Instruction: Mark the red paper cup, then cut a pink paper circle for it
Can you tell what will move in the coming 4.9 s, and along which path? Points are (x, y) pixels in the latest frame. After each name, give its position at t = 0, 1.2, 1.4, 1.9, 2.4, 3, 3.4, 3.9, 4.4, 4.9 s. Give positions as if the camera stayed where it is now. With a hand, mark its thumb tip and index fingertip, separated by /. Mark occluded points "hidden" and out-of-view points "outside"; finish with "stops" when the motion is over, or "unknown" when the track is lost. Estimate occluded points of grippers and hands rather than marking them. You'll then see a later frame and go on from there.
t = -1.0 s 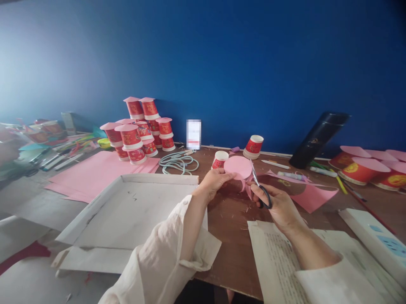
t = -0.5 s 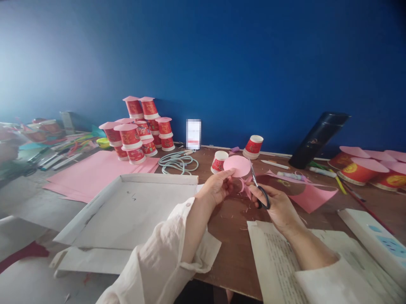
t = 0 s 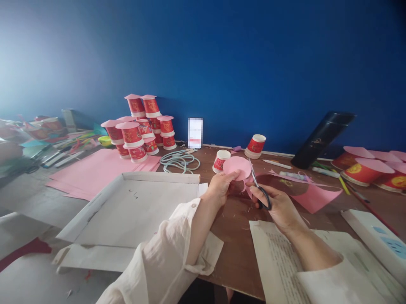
right hand: (250, 187)/(251, 196) (251, 186)/(254, 200) (251, 186)/(255, 200) (250, 187)/(255, 200) (250, 188)/(253, 200) (250, 188)/(252, 199) (248, 189)/(245, 192) stops

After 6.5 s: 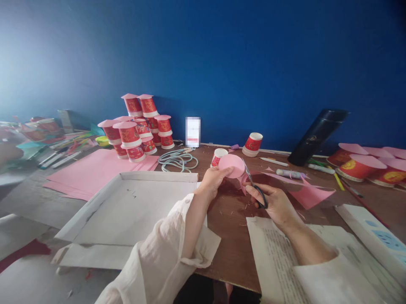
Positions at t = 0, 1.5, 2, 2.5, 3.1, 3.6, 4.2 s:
black-handled scissors: (254, 185) (256, 183) (269, 180) (264, 181) (257, 182) stops
pink paper sheet with cut edge: (306, 194) (305, 194) (303, 192) (296, 192) (288, 191) stops
right hand: (245, 186)/(242, 188) (247, 184)/(245, 188) (262, 174)/(261, 184) unknown

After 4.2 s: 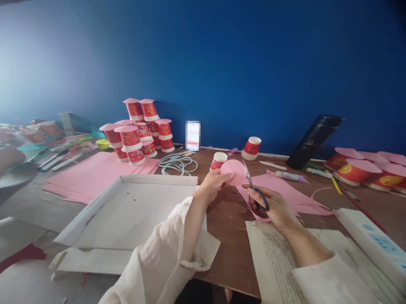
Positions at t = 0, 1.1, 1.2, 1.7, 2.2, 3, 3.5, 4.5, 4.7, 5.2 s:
right hand: (246, 187)/(242, 189) (246, 187)/(243, 191) (247, 187)/(242, 188) (246, 188)/(241, 187) (246, 187)/(241, 188) (245, 187)/(241, 187) (245, 188)/(241, 188) (246, 187)/(241, 187) (245, 187)/(243, 194) (245, 187)/(245, 198)

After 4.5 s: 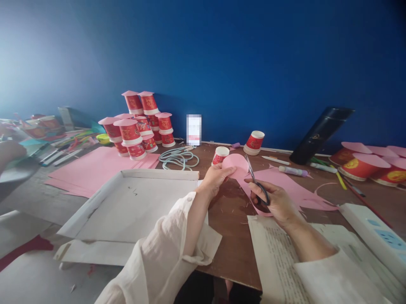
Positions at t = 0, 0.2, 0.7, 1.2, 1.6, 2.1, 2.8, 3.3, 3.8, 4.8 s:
right hand: (249, 182)/(244, 182) (248, 182)/(246, 189) (248, 182)/(248, 193) (250, 182)/(245, 182) stops

